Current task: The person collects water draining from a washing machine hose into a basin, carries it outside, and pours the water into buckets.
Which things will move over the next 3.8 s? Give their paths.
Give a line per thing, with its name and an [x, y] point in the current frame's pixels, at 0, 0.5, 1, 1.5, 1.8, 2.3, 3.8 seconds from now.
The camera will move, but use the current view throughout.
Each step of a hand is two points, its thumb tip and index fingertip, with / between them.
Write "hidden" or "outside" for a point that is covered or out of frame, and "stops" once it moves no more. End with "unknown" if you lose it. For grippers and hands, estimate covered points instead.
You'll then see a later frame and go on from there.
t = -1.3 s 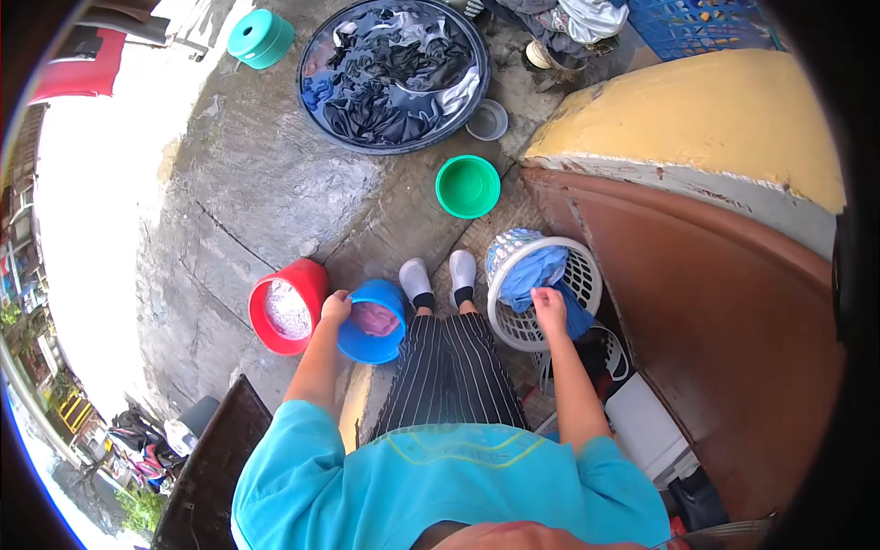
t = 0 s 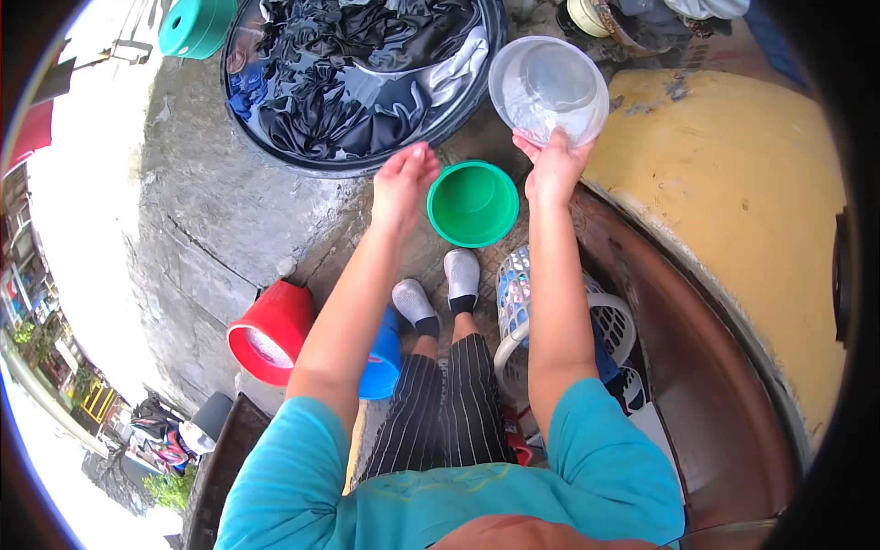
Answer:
clear plastic bowl: [549, 91] [438, 35] [344, 32] [377, 66] [396, 86] [522, 116] [358, 312]
left hand: [418, 154]/[425, 152] [368, 36]/[393, 40] [287, 60]/[253, 23] [214, 47]/outside [353, 123]/[328, 95] [376, 290]/[366, 285] [171, 464]/[155, 452]
right hand: [554, 129]/[586, 112] [463, 75]/[497, 38] [427, 20]/[392, 28] [395, 4]/outside [433, 98]/[448, 60] [527, 145]/[536, 137] [527, 462]/[571, 381]

